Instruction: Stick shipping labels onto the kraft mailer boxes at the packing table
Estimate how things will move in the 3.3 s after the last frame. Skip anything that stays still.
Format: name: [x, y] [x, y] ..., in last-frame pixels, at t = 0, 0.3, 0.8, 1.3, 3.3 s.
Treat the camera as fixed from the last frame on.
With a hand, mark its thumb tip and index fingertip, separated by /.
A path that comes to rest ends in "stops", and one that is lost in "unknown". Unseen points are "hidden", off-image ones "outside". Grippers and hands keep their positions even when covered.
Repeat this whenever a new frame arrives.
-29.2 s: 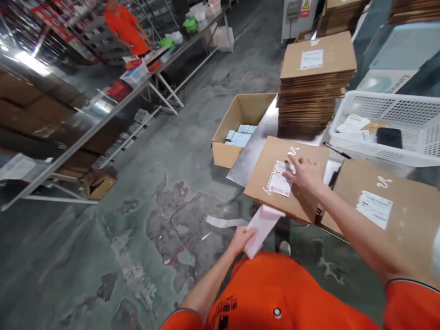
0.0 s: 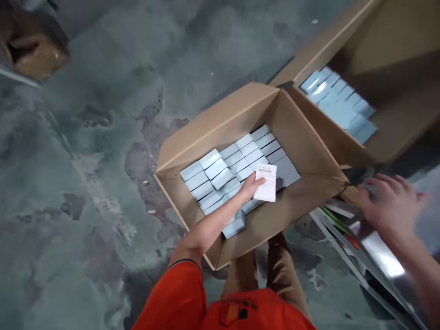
pinkish-white shipping label strip: [265, 182] [287, 264] outside hidden outside
left hand: [266, 181]/[265, 176] [302, 280]/[290, 239] outside unknown
right hand: [356, 190]/[355, 186] [306, 261]/[299, 246] outside unknown

